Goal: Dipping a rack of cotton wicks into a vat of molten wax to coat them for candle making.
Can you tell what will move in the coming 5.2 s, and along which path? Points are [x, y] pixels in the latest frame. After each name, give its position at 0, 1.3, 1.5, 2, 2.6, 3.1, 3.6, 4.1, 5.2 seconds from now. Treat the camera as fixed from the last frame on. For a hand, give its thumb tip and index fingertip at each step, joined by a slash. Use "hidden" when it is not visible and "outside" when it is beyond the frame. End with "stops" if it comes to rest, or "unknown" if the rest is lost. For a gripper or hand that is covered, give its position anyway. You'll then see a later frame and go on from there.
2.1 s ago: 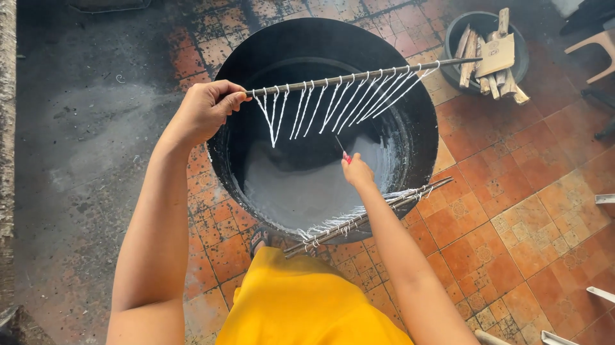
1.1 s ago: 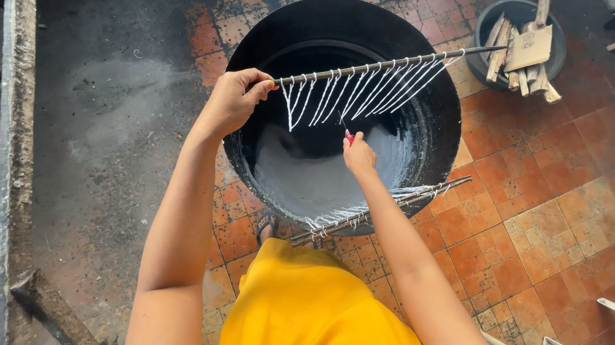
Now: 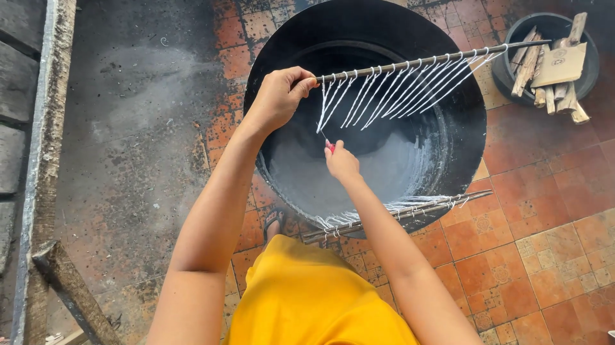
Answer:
wooden rod with hanging wicks: [415, 66] [381, 81] [380, 76] [377, 70] [361, 74] [360, 73] [361, 53] [361, 52] [328, 45]
red-handled metal scraper: [329, 145] [312, 141] [306, 153] [297, 98] [288, 106] [291, 146] [307, 125] [350, 127] [484, 150]
left hand: [312, 81]/[316, 87] [293, 52]/[297, 59] [292, 44]/[295, 52] [287, 41]/[291, 49] [284, 28]/[288, 36] [279, 22]/[283, 31] [274, 13]/[278, 21] [275, 12]/[280, 20] [235, 23]/[245, 37]
right hand: [328, 151]/[338, 152] [309, 144]/[319, 148] [309, 156]/[318, 162] [287, 106]/[300, 111] [283, 106]/[293, 114] [288, 151]/[299, 160] [301, 129]/[310, 138] [341, 128]/[345, 140] [471, 120]/[472, 137]

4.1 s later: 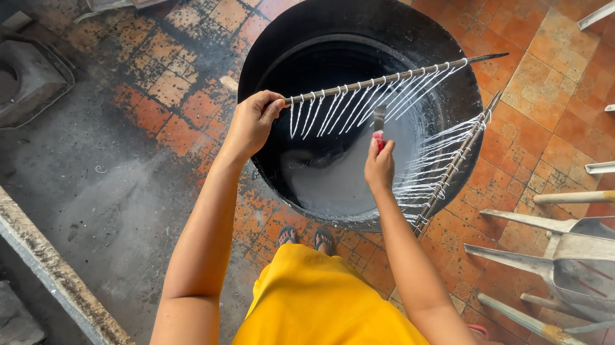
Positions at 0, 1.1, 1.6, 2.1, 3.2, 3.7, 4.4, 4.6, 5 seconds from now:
wooden rod with hanging wicks: [384, 81] [373, 115] outside outside outside outside outside outside outside
red-handled metal scraper: [379, 132] [532, 81] [326, 73] [57, 63] outside [10, 220] stops
left hand: [281, 101]/[285, 103] [271, 142]/[281, 145] outside/[111, 343] outside outside outside outside outside outside
right hand: [374, 140]/[379, 145] [504, 65]/[508, 75] unknown

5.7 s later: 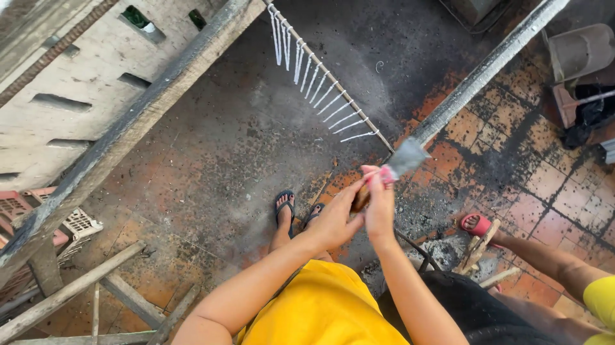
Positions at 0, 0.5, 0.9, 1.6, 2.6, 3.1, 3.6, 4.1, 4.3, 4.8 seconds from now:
wooden rod with hanging wicks: [327, 79] [312, 69] [286, 47] [282, 48] [274, 36] stops
red-handled metal scraper: [388, 173] [280, 107] [269, 82] [267, 67] [278, 78] [264, 101] [268, 72] [263, 122] [254, 115] [273, 85]
left hand: [362, 209]/[366, 180] [286, 119]/[281, 116] [273, 93]/[271, 89] [273, 78]/[271, 72] [280, 87]/[276, 88] [267, 105]/[265, 108] [272, 80]/[268, 82] [265, 128]/[261, 130] [257, 122]/[256, 122] [273, 95]/[272, 90]
right hand: [378, 171]/[370, 175] [356, 123]/[361, 108] [301, 58]/[295, 39] [300, 55]/[291, 37] [329, 80]/[323, 57] [343, 100]/[343, 78] [322, 79]/[317, 60] [305, 51]/[289, 30] [307, 54]/[291, 33] [307, 55]/[290, 31]

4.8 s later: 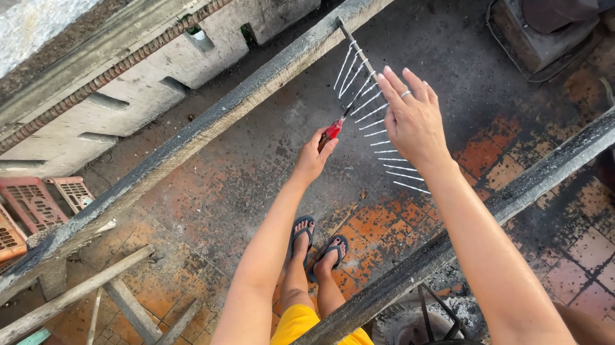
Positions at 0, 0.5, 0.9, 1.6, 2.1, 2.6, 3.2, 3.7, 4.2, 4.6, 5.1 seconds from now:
wooden rod with hanging wicks: [380, 98] [380, 98] [380, 98] [380, 98] [380, 98] [380, 98] [416, 142] [419, 142] [432, 173] [426, 177] [417, 164]
red-handled metal scraper: [335, 127] [336, 121] [328, 143] [318, 125] [325, 111] [310, 150] [358, 195] [397, 214] [335, 258] [368, 303] [365, 308]
left hand: [335, 139]/[332, 131] [337, 130]/[333, 129] [329, 150]/[323, 150] [319, 137]/[315, 131] [327, 120]/[320, 115] [312, 158]/[306, 160] [355, 212]/[353, 194] [393, 233]/[390, 213] [333, 281]/[333, 262] [368, 325]/[363, 298] [367, 329]/[362, 301]
right hand: [393, 108]/[379, 80] [394, 111]/[376, 83] [439, 130]/[431, 97] [390, 121]/[383, 95] [390, 117]/[384, 93] [451, 184]/[458, 160] [459, 228]/[469, 213] [462, 224]/[461, 206] [495, 261]/[514, 249] [462, 233]/[470, 224] [465, 231]/[468, 223]

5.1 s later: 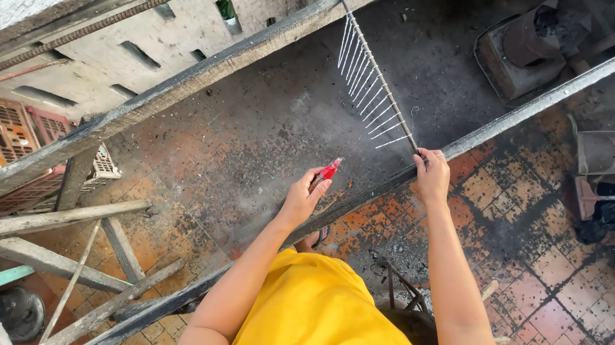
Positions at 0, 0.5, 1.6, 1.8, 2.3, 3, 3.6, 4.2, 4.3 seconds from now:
wooden rod with hanging wicks: [379, 77] [384, 86] [362, 59] stops
red-handled metal scraper: [330, 171] [332, 171] [377, 280] outside outside outside outside outside outside
left hand: [329, 180]/[328, 172] [331, 182]/[329, 172] [360, 296]/[366, 271] outside outside outside outside outside outside
right hand: [415, 156]/[419, 152] [412, 160]/[423, 150] [366, 293]/[371, 276] outside/[358, 331] outside outside outside outside outside

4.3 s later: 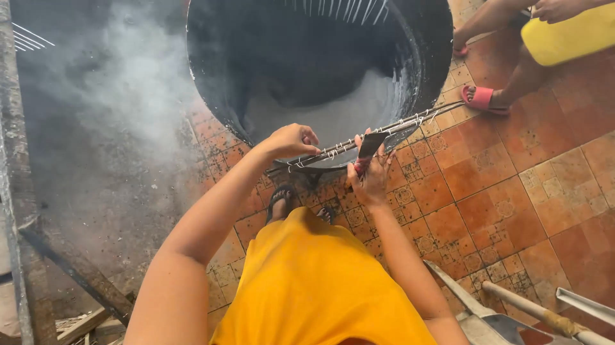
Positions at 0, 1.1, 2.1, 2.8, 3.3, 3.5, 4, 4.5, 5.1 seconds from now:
red-handled metal scraper: [365, 158] [365, 160] [360, 156] [370, 106] [338, 121] [347, 117] [357, 73] [363, 80] [359, 73]
wooden rod with hanging wicks: [354, 144] [353, 144] [328, 9] outside outside outside [329, 17] [323, 76] [329, 60]
left hand: [318, 153]/[316, 143] [331, 155]/[328, 148] [287, 18]/[279, 15] outside unknown
right hand: [349, 166]/[358, 137] [348, 168]/[358, 139] [342, 157]/[349, 133] [382, 112]/[384, 115] [351, 123]/[352, 123] [360, 126]/[360, 121] [351, 92]/[364, 80] [352, 92]/[368, 83] [350, 84]/[364, 75]

